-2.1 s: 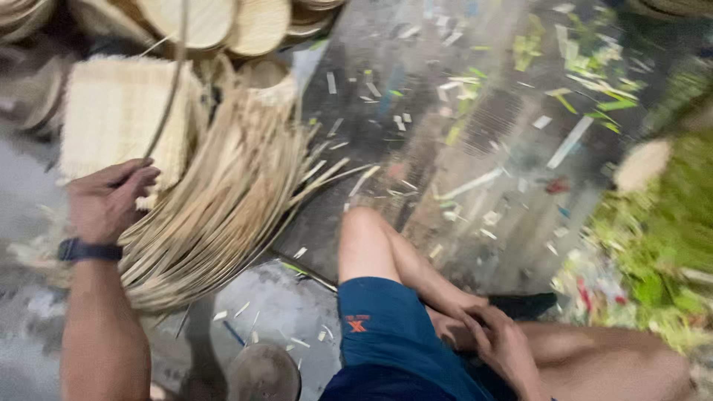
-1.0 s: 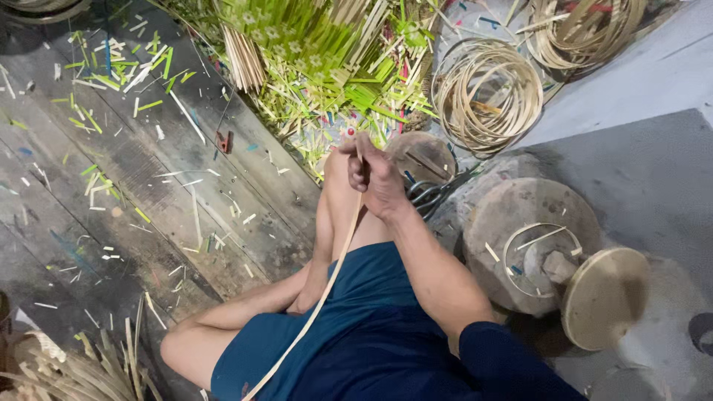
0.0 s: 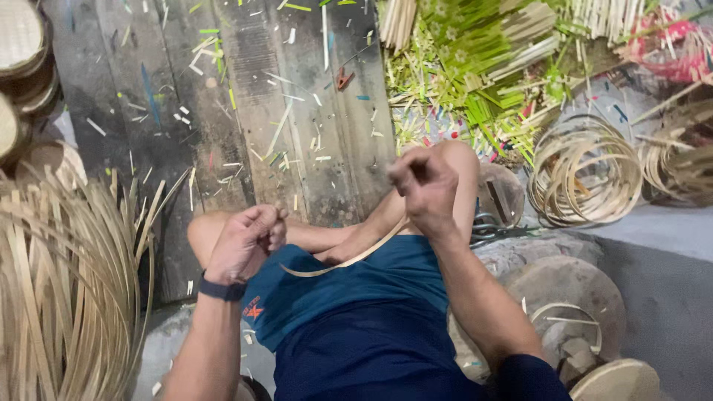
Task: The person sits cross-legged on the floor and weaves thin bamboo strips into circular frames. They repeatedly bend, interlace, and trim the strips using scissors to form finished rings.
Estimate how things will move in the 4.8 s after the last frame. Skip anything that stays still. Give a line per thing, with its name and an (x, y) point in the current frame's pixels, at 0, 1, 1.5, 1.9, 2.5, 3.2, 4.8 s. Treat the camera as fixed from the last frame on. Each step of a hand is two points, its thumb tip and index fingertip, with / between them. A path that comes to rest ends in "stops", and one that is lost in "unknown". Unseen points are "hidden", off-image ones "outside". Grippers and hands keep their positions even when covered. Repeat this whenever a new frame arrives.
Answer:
flat bamboo hoop strip: (345, 263) (330, 258) (333, 227) (344, 265) (348, 264) (349, 272) (237, 286)
tied bundle of thin bamboo strips: (398, 22) (398, 22) (398, 22) (398, 22) (398, 22) (398, 22) (358, 25)
left hand: (275, 210)/(287, 217) (327, 229)/(335, 226) (238, 210)/(234, 195) (298, 222)/(315, 221) (345, 239)/(350, 252) (342, 249)/(349, 263) (191, 307)/(206, 301)
right hand: (389, 174)/(395, 166) (349, 232)/(351, 212) (369, 242)/(375, 203) (386, 229)/(360, 221) (380, 238)/(368, 226) (373, 246)/(366, 234) (342, 88)/(344, 91)

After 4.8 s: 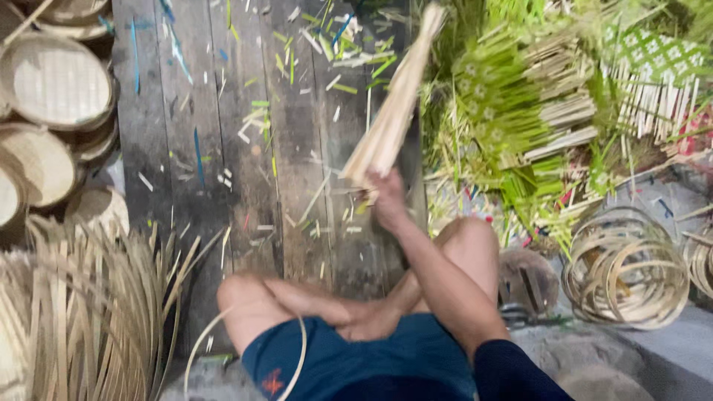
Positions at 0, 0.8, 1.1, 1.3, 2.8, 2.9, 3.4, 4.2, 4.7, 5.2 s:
flat bamboo hoop strip: (245, 359) (249, 346) (230, 313) (267, 278) (350, 280) (359, 284) (312, 280) (309, 277) (374, 288) (299, 263)
tied bundle of thin bamboo strips: (392, 111) (327, 174) stops
thin bamboo binding strip: hidden (375, 198) hidden hidden (324, 294) (325, 299) (288, 283) (287, 289) (376, 276) (280, 287)
left hand: (197, 379)/(213, 374) outside/(202, 394) (178, 379)/(201, 368) (245, 320)/(260, 314) (319, 325)/(329, 325) (327, 327)/(335, 329) (323, 307)/(326, 308) (313, 311)/(321, 299) (343, 325)/(354, 329) (313, 307)/(319, 302)
right hand: (371, 166)/(373, 167) (377, 210)/(372, 211) (459, 212)/(455, 199) (412, 263)/(403, 257) (333, 288)/(333, 284) (320, 278)/(325, 277) (308, 307)/(309, 304) (323, 322)/(317, 306) (336, 284)/(334, 287) (306, 318)/(309, 307)

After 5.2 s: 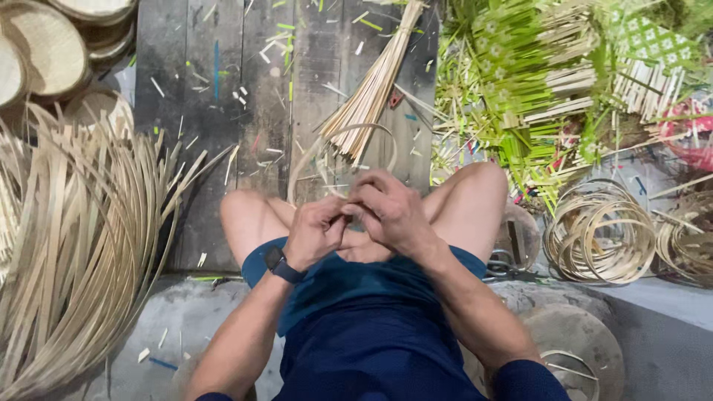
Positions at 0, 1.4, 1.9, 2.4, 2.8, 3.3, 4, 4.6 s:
flat bamboo hoop strip: (343, 165) (384, 171) (397, 251) (348, 238) (321, 242) (363, 250) (434, 196) (398, 176)
thin bamboo binding strip: (329, 178) hidden (367, 257) (362, 230) (358, 208) (304, 184) (368, 226) (371, 296)
left hand: (345, 215)/(352, 210) (360, 199)/(360, 181) (347, 211)/(347, 202) (343, 193)/(346, 190) (349, 198)/(352, 192) (353, 194)/(357, 199) (370, 189)/(367, 184) (361, 209)/(363, 198)
right hand: (349, 210)/(353, 200) (364, 193)/(359, 188) (350, 194)/(352, 188) (360, 198)/(357, 187) (366, 215)/(362, 209) (369, 196)/(370, 192) (379, 195)/(380, 209) (361, 264)/(374, 272)

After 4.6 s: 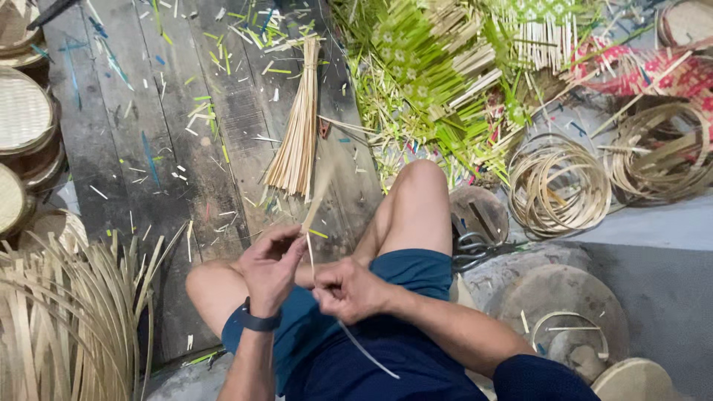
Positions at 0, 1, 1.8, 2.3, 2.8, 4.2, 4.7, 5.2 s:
flat bamboo hoop strip: (317, 200) (343, 298) (400, 181) (427, 125) stops
thin bamboo binding strip: (338, 320) (323, 273) hidden hidden hidden (356, 288) (363, 271) (333, 246)
flat bamboo hoop strip: hidden hidden hidden (238, 370) hidden (325, 281) (328, 283) (327, 212)
left hand: (304, 240)/(301, 230) (306, 208)/(314, 243) (113, 358)/(105, 361) (294, 294)/(289, 281) (234, 363)/(239, 358) (322, 247)/(329, 261) (336, 257)/(337, 265) (310, 248)/(318, 247)
right hand: (319, 292)/(334, 295) (311, 252)/(317, 239) (422, 172)/(429, 184) (321, 183)/(322, 168) unknown

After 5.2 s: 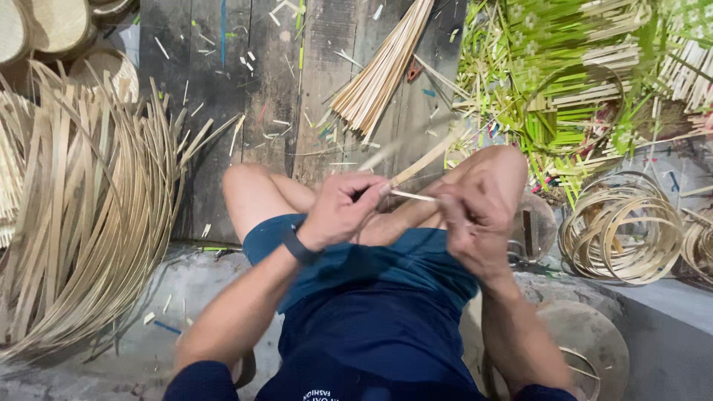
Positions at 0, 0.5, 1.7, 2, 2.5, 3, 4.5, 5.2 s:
thin bamboo binding strip: (414, 196) (403, 192) (405, 198) (398, 194) (383, 147) (331, 147) hidden hidden
flat bamboo hoop strip: (418, 158) (411, 145) (414, 160) (437, 189) (385, 170) (449, 198) (428, 155) (376, 152)
left hand: (385, 188)/(391, 190) (378, 186)/(386, 186) (382, 193)/(390, 200) (395, 213)/(400, 219) (386, 202)/(389, 199) (405, 219)/(413, 228) (383, 193)/(392, 196) (366, 193)/(376, 186)
right hand: (433, 196)/(432, 187) (422, 199)/(425, 197) (422, 204)/(424, 204) (404, 181)/(403, 181) (394, 195)/(396, 183) (390, 175)/(386, 185) (413, 192)/(408, 191) (385, 217)/(380, 211)

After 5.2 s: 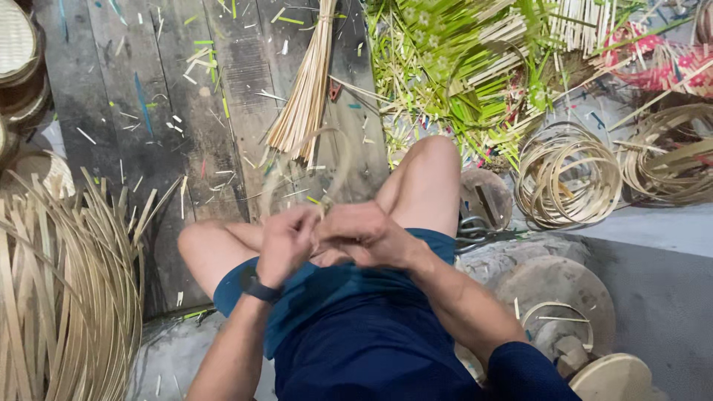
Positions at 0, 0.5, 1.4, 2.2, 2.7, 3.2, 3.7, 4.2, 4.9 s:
thin bamboo binding strip: hidden (283, 203) hidden (340, 196) (336, 187) (347, 188) (357, 188) (352, 208) hidden
flat bamboo hoop strip: (309, 176) (357, 185) (391, 174) (306, 232) (304, 246) (330, 255) (389, 176) (395, 183) (272, 127)
left hand: (313, 216)/(321, 207) (330, 228)/(335, 226) (330, 206)/(326, 198) (322, 199)/(326, 191) (331, 198)/(336, 198) (336, 196)/(340, 204) (343, 188)/(341, 179) (345, 199)/(352, 183) (333, 197)/(339, 189)
right hand: (332, 233)/(325, 229) (329, 209)/(326, 205) (331, 194)/(326, 194) (355, 194)/(344, 190) (348, 194)/(350, 192) (347, 207)/(345, 200) (382, 193)/(377, 191) (350, 226)/(368, 242) (397, 210)/(406, 204)

